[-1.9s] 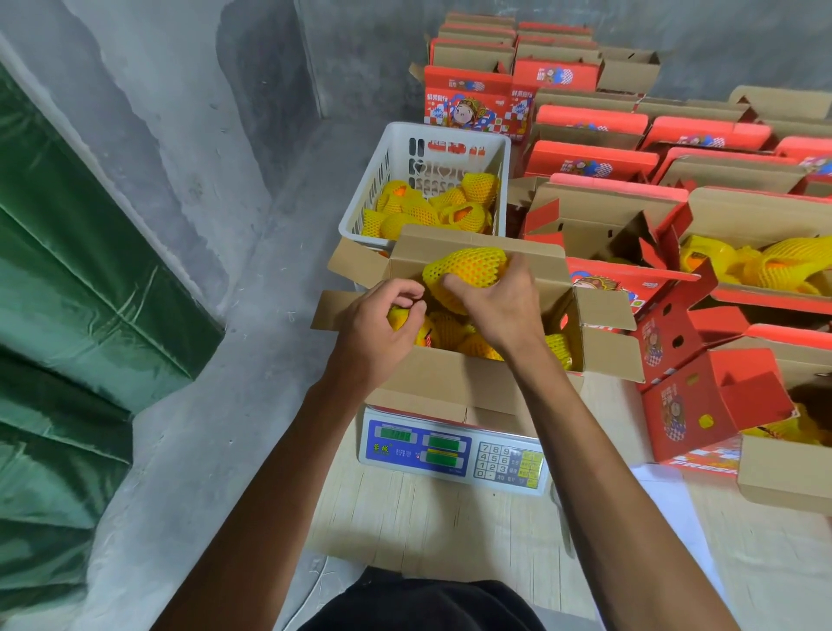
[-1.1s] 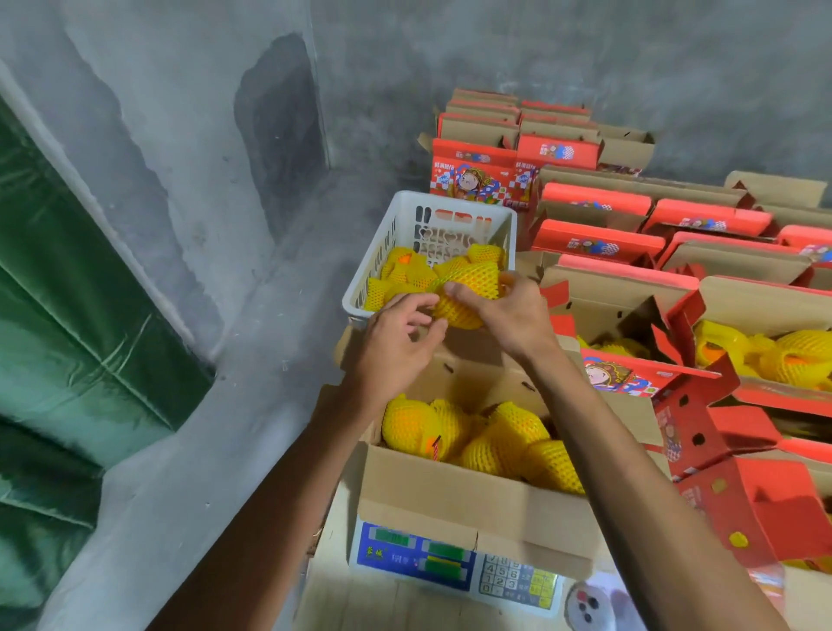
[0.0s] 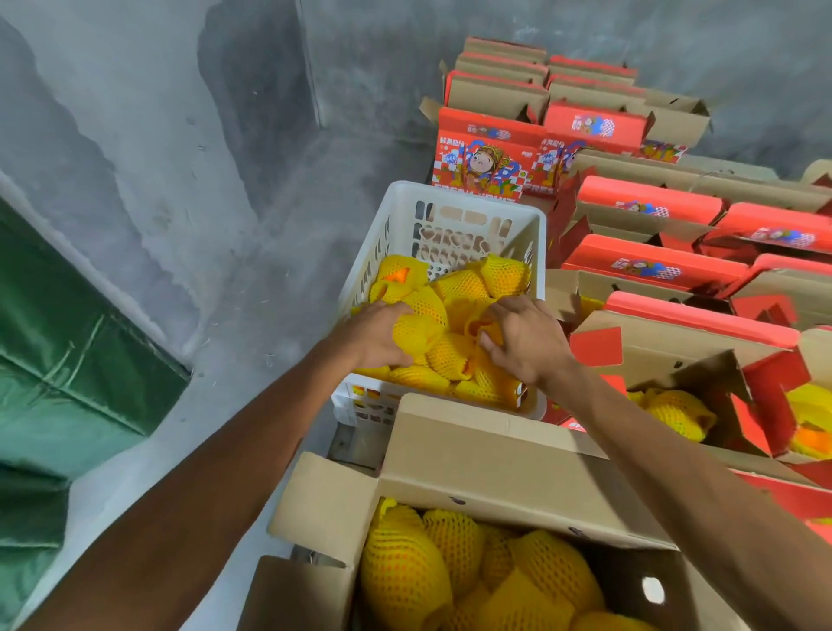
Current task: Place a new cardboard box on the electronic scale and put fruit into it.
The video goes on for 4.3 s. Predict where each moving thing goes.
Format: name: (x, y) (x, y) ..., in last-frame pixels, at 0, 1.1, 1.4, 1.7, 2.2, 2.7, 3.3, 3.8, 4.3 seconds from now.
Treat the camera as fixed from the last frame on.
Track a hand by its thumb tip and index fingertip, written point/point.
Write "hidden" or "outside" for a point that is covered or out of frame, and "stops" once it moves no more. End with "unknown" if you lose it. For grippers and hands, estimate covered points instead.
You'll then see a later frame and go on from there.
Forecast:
fruit in yellow foam net: (460, 294) (420, 306) (424, 287) (443, 299) (471, 529) (505, 585) outside outside (490, 597)
left hand: (411, 362)/(410, 307) (383, 333)/(380, 329) (385, 332)/(383, 325) (411, 352)/(403, 282) (501, 615)/(495, 467) (455, 613)/(549, 546) outside outside/(471, 596) (471, 531)/(464, 567)
right hand: (480, 334)/(489, 319) (423, 330)/(429, 297) (410, 301)/(433, 271) (443, 287)/(438, 304) (493, 534)/(479, 516) (593, 605)/(572, 624) outside (544, 601)/(549, 585) (495, 563)/(516, 584)

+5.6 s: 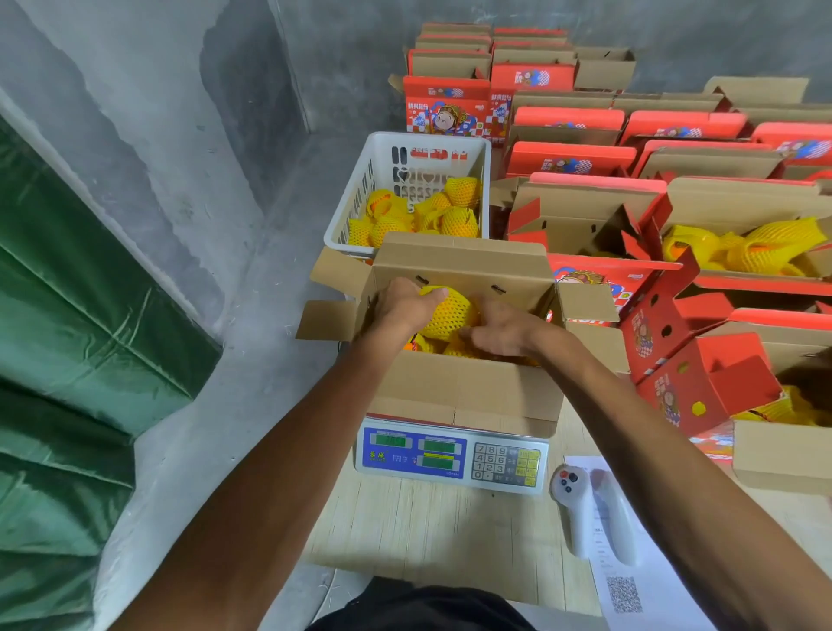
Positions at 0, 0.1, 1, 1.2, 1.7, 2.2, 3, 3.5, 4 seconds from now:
left hand: (444, 287)/(427, 309) (433, 285)/(414, 312) (442, 315)/(448, 319) (442, 316)/(449, 319) (453, 339)/(453, 333) (452, 360)/(455, 353) (491, 400)/(485, 349) (449, 422)/(471, 370) (439, 393)/(458, 363)
right hand: (460, 332)/(465, 312) (452, 348)/(461, 312) (463, 304)/(477, 308) (464, 300)/(474, 308) (458, 286)/(464, 266) (472, 255)/(517, 255) (467, 287)/(477, 275) (470, 289)/(475, 274) (490, 262)/(485, 254)

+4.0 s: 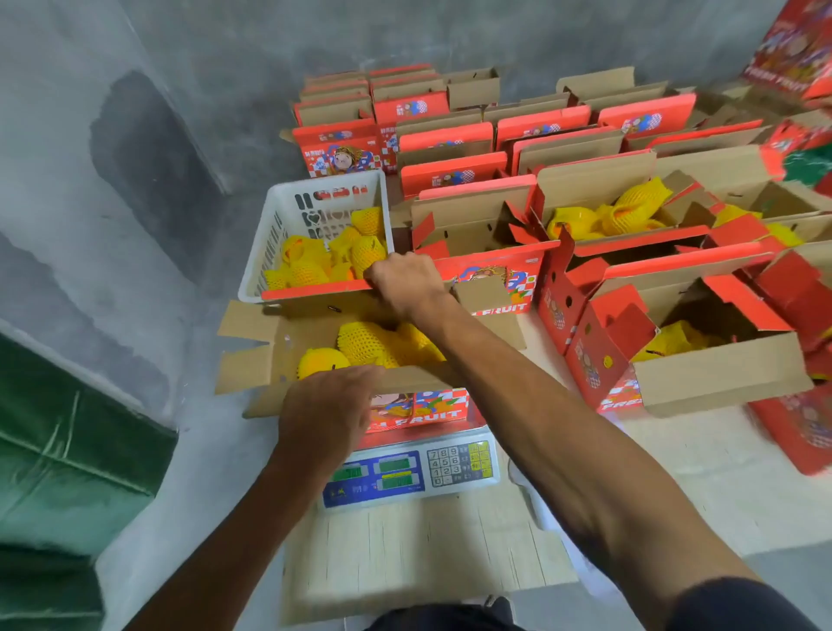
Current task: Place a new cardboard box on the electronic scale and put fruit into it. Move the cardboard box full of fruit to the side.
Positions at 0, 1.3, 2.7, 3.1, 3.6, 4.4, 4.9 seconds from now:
red cardboard fruit box with brown flaps: (370, 358) (548, 340) (537, 330) stops
red cardboard fruit box with red side flaps: (682, 338) (682, 338) (682, 338) (666, 336) (647, 339) (681, 349) (715, 286)
fruit in yellow foam net: (364, 343) (551, 332) (535, 323) (535, 323) (535, 323) (535, 323) hidden
left hand: (361, 412)/(370, 379) (480, 309)/(494, 302) (636, 312)/(648, 318) (730, 355)/(718, 334) (697, 351)/(696, 359) (751, 335)/(741, 346) (831, 261)/(822, 272)
right hand: (383, 280)/(379, 274) (604, 291)/(608, 291) (666, 279)/(657, 276) (693, 284)/(682, 249) (699, 277)/(698, 264) (755, 265)/(725, 236) (819, 144)/(791, 130)

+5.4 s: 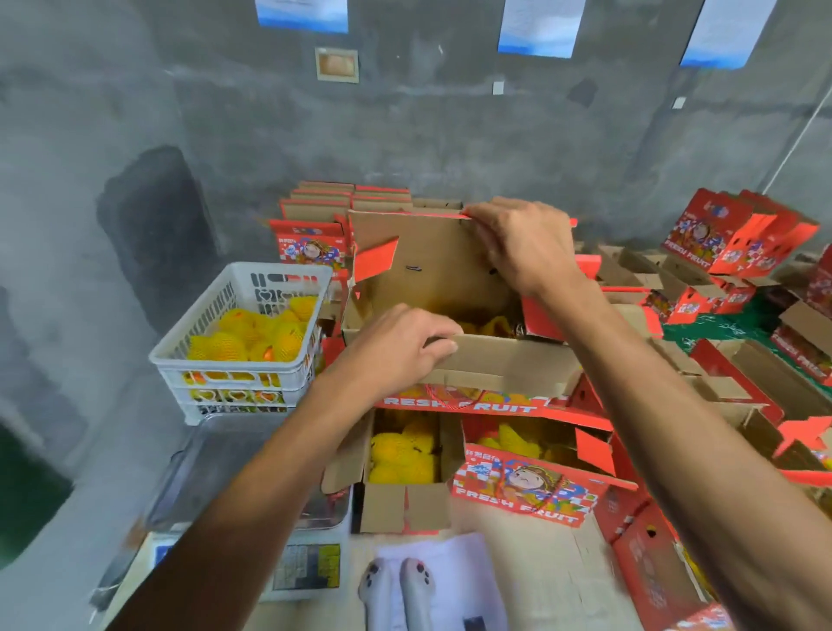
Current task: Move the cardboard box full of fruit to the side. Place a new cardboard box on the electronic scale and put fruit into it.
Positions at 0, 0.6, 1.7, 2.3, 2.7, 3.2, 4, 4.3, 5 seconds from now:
red cardboard fruit box with brown flaps: (406, 462) (406, 462) (406, 462) (411, 428) (418, 430) (414, 431) (401, 427) stops
red cardboard fruit box with red side flaps: (458, 325) (168, 363) (216, 413) (224, 424) (226, 423) (228, 419) (224, 426) (223, 423) (237, 432)
fruit in yellow foam net: hidden hidden hidden hidden (414, 427) (411, 424) (391, 423) stops
left hand: (451, 340)/(449, 349) (181, 386)/(156, 396) (219, 438)/(209, 445) (262, 444)/(264, 439) (267, 434)/(269, 431) (267, 441)/(273, 439) (232, 416)/(242, 416) (214, 398)/(201, 370) (165, 402)/(168, 384)
right hand: (470, 214)/(463, 211) (210, 278)/(213, 272) (254, 341)/(256, 336) (338, 392)/(344, 386) (384, 464)/(388, 452) (372, 453)/(381, 455) (224, 423)/(235, 414) (239, 402)/(276, 381) (321, 404)/(334, 381)

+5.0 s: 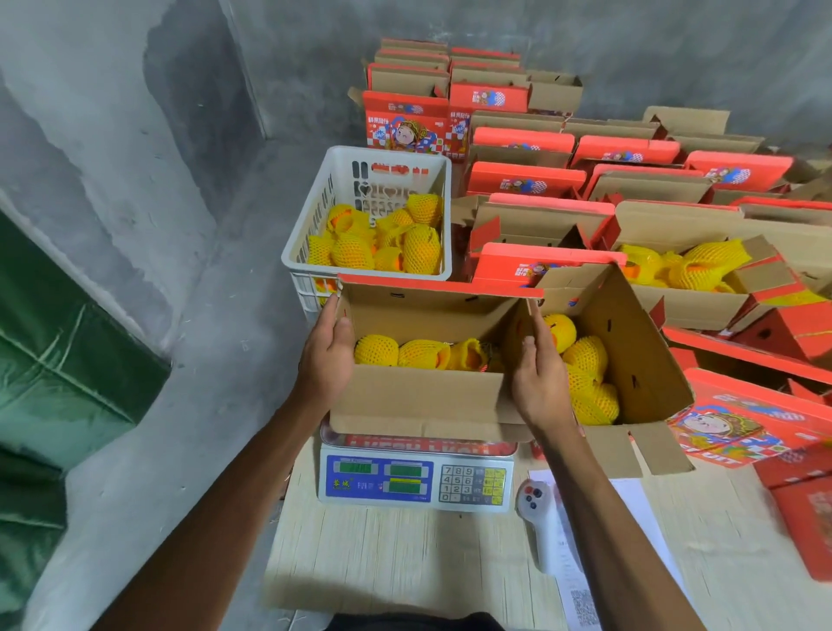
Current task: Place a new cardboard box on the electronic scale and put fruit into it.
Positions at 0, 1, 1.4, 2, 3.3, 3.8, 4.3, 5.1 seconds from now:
large fruit in yellow foam net: (421, 248) (421, 248) (421, 248) (421, 248) (421, 248) (421, 248) (421, 248) (402, 214)
left hand: (342, 320)/(335, 297) (309, 358)/(334, 362) (335, 452)/(335, 483) (410, 513)/(419, 562) (422, 371)/(419, 413) (396, 254)/(401, 246) (375, 208)/(378, 230) (383, 200)/(392, 227)
right hand: (530, 337)/(535, 309) (557, 377)/(522, 364) (459, 458)/(438, 470) (370, 509)/(381, 540) (409, 322)/(396, 374) (417, 248)/(410, 242) (419, 247)/(431, 230) (388, 214)/(411, 189)

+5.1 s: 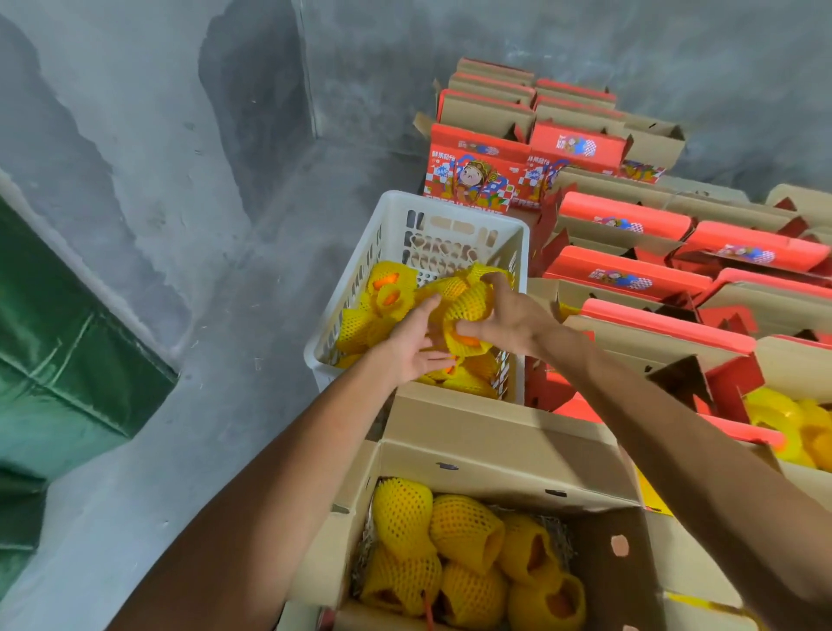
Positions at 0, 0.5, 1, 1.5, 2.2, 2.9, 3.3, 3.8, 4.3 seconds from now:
large fruit in yellow foam net: (468, 319) (425, 319) (413, 318) (424, 292) (473, 531) (453, 545) (439, 540) stops
fruit in yellow foam net: (471, 322) (471, 322) (464, 318) (490, 280) (555, 550) (519, 572) (528, 586) stops
left hand: (447, 298)/(450, 325) (433, 287)/(420, 301) (423, 289)/(415, 296) (433, 257)/(430, 261) (504, 519)/(489, 479) (484, 515)/(438, 507) (476, 526)/(445, 534) (474, 528)/(466, 519) (395, 376)/(408, 376)
right hand: (452, 325)/(483, 282) (468, 310)/(482, 297) (445, 324)/(479, 304) (475, 258)/(483, 262) (534, 549)/(547, 499) (512, 557)/(543, 536) (504, 551)/(511, 557) (502, 513)/(492, 523) (413, 381)/(412, 373)

